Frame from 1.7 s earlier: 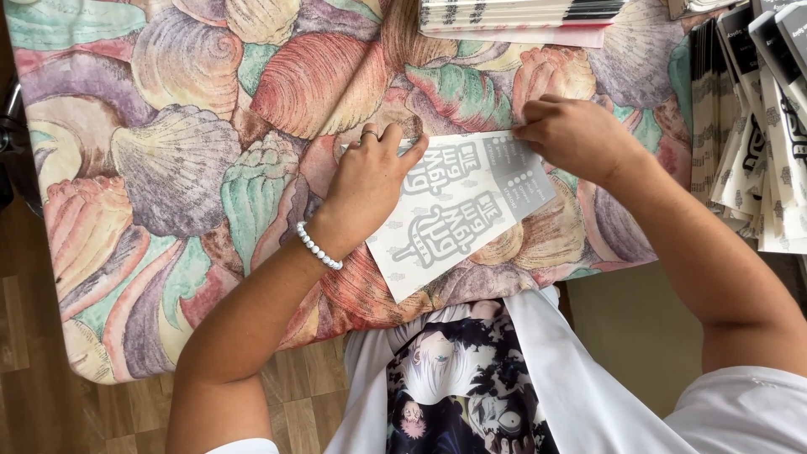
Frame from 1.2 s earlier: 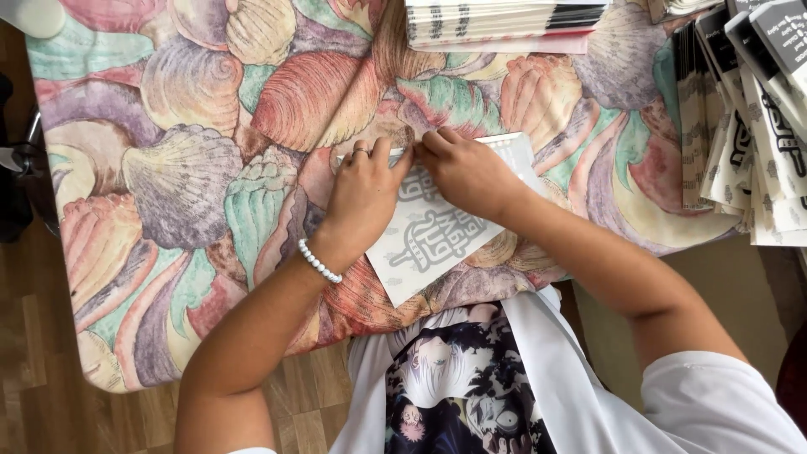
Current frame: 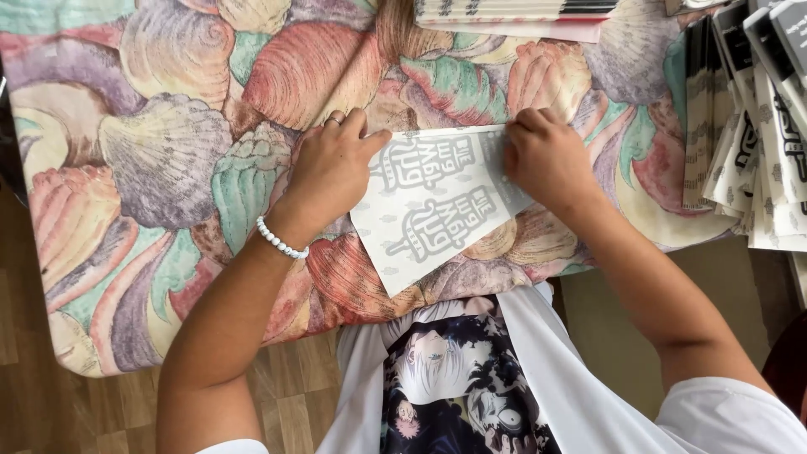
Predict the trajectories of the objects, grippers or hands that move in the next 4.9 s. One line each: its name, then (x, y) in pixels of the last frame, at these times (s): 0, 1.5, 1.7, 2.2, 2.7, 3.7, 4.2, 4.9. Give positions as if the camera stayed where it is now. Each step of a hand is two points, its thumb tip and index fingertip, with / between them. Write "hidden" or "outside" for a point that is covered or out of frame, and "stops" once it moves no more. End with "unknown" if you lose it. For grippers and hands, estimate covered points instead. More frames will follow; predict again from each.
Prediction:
printed shawarma paper wrapper: (435, 199) (479, 85) (463, 88) (521, 148) (446, 129) (470, 148) (464, 149) (462, 148)
left hand: (356, 157)/(380, 142) (420, 113)/(413, 112) (409, 121)/(409, 111) (365, 145)/(366, 89) (364, 127)/(370, 120) (388, 190)/(391, 190) (388, 191)/(391, 193) (381, 189)/(385, 193)
right hand: (510, 142)/(513, 139) (546, 138)/(598, 50) (520, 110)/(513, 97) (499, 91)/(504, 90) (445, 144)/(443, 119) (431, 186)/(429, 187) (439, 183)/(434, 185) (478, 178)/(472, 180)

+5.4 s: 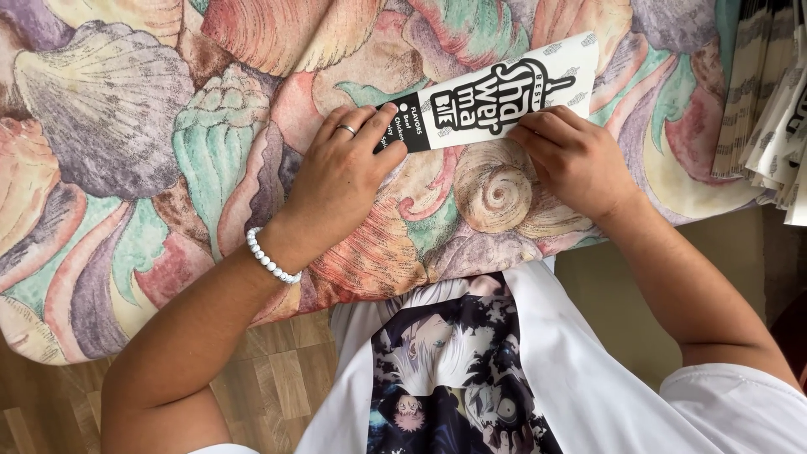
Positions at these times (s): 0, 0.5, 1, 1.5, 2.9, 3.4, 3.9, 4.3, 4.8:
left hand: (380, 154)/(387, 155) (384, 153)/(390, 151) (378, 159)/(413, 147) (386, 164)/(419, 146) (397, 158)/(427, 154) (392, 155)/(426, 145) (379, 163)/(435, 143) (387, 156)/(401, 149) (395, 156)/(407, 146)
right hand: (527, 134)/(519, 137) (541, 136)/(535, 135) (564, 130)/(555, 133) (517, 139)/(509, 143) (419, 109)/(424, 105) (574, 43)/(566, 84) (507, 147)/(492, 132) (571, 140)/(557, 138) (461, 102)/(438, 86)

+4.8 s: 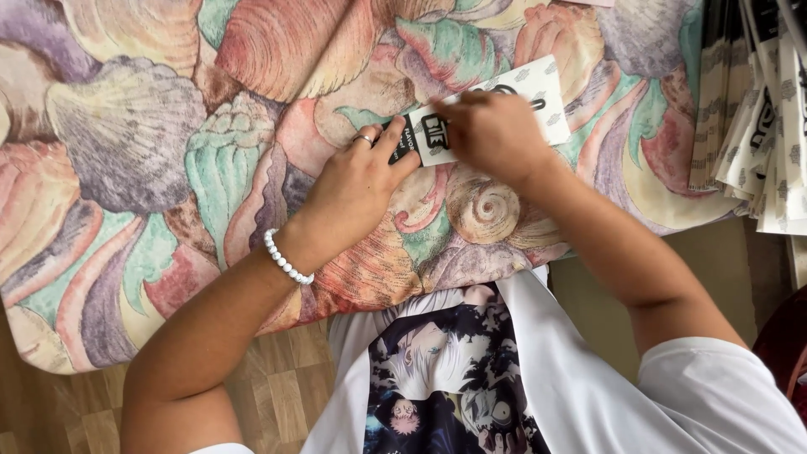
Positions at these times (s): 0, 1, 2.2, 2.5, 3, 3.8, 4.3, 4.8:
printed shawarma paper wrapper: (464, 122) (464, 123) (465, 123) (463, 122) (459, 122) (464, 123) (564, 141) (530, 148)
left hand: (392, 172)/(404, 162) (378, 168)/(391, 161) (375, 160)/(388, 161) (385, 165)/(391, 161) (383, 169)/(396, 162) (401, 143)/(383, 125) (438, 149)/(455, 148) (444, 137)/(458, 151)
right hand: (453, 122)/(431, 108) (553, 149)/(547, 153) (538, 162)/(523, 162) (549, 150)/(537, 153) (502, 111)/(482, 96) (541, 163)/(530, 160) (478, 150)/(489, 129) (590, 176)/(656, 110)

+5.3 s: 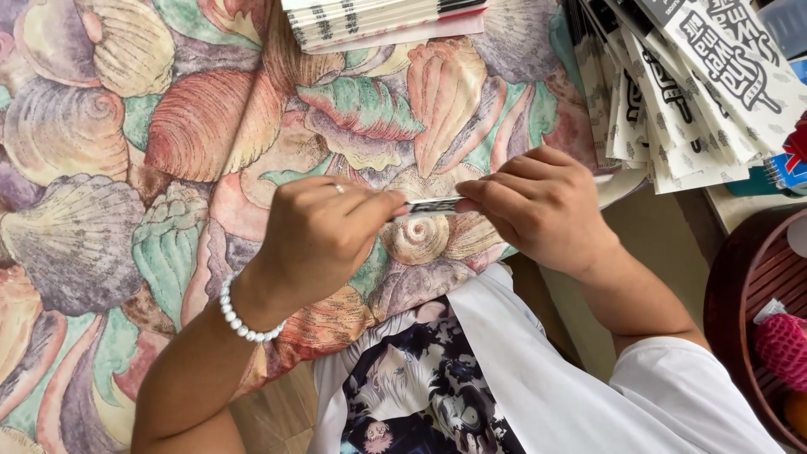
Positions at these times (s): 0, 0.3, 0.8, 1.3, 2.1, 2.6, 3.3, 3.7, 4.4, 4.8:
printed shawarma paper wrapper: (439, 206) (396, 157) (523, 148) (706, 28) (679, 11) stops
left hand: (406, 202)/(399, 209) (300, 156)/(302, 168) (393, 184)/(387, 62) (322, 18)/outside outside outside (323, 4)/outside outside outside outside
right hand: (454, 204)/(463, 192) (650, 88)/(641, 101) (568, 151)/(569, 145) outside outside outside outside outside outside outside

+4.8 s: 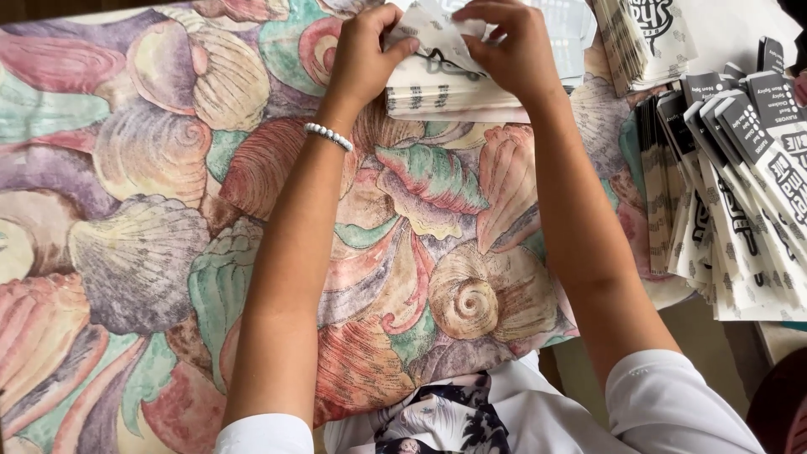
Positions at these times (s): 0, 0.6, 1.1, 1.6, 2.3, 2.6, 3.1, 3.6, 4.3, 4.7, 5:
printed shawarma paper wrapper: (492, 30) (488, 29) (432, 121) (425, 156) (419, 129) (416, 135) (415, 125) (420, 127) (412, 136) (454, 237) (426, 264)
left hand: (420, 43)/(403, 42) (435, 11)/outside (380, 203)/(377, 187) (352, 161)/(341, 152) (349, 170)/(342, 145) (352, 168)/(337, 144) (353, 165)/(346, 144) (352, 168)/(348, 148) (349, 173)/(350, 150) (362, 274)/(353, 233) (345, 211)/(349, 195)
right hand: (466, 33)/(460, 15) (440, 50)/(466, 27) (513, 109)/(511, 92) (499, 130)/(507, 123) (495, 136)/(514, 83) (494, 135)/(513, 84) (491, 139)/(507, 89) (486, 143)/(502, 94) (452, 101)/(454, 87) (458, 153)/(455, 159) (415, 200)/(413, 200)

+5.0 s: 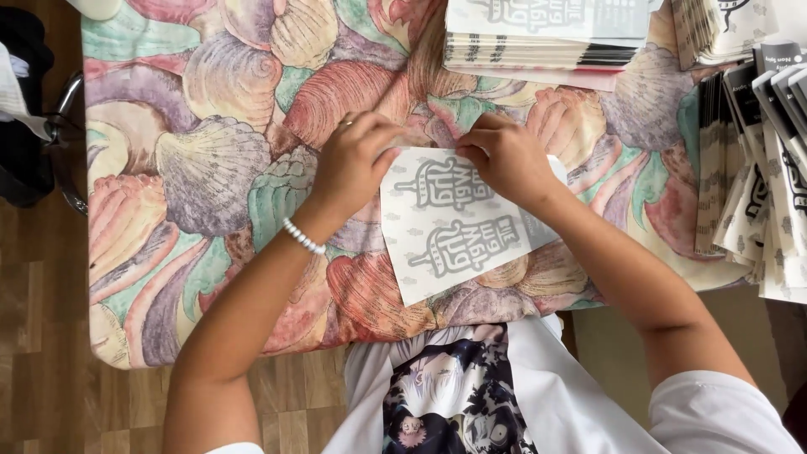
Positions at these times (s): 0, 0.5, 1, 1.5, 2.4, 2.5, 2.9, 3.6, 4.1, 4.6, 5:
left hand: (397, 150)/(403, 135) (404, 152)/(404, 150) (400, 152)/(402, 153) (399, 155)/(405, 162) (375, 156)/(390, 162) (363, 154)/(376, 159) (413, 174)/(432, 152) (416, 180)/(433, 154) (416, 179)/(448, 159) (423, 174)/(465, 153) (426, 173)/(462, 157)
right hand: (464, 148)/(462, 148) (463, 150)/(464, 151) (485, 157)/(475, 153) (484, 161)/(455, 155) (476, 159)/(431, 153) (478, 159)/(430, 153) (479, 160)/(453, 164) (539, 161)/(521, 159) (538, 163)/(503, 160) (545, 166)/(491, 150) (542, 167)/(501, 154)

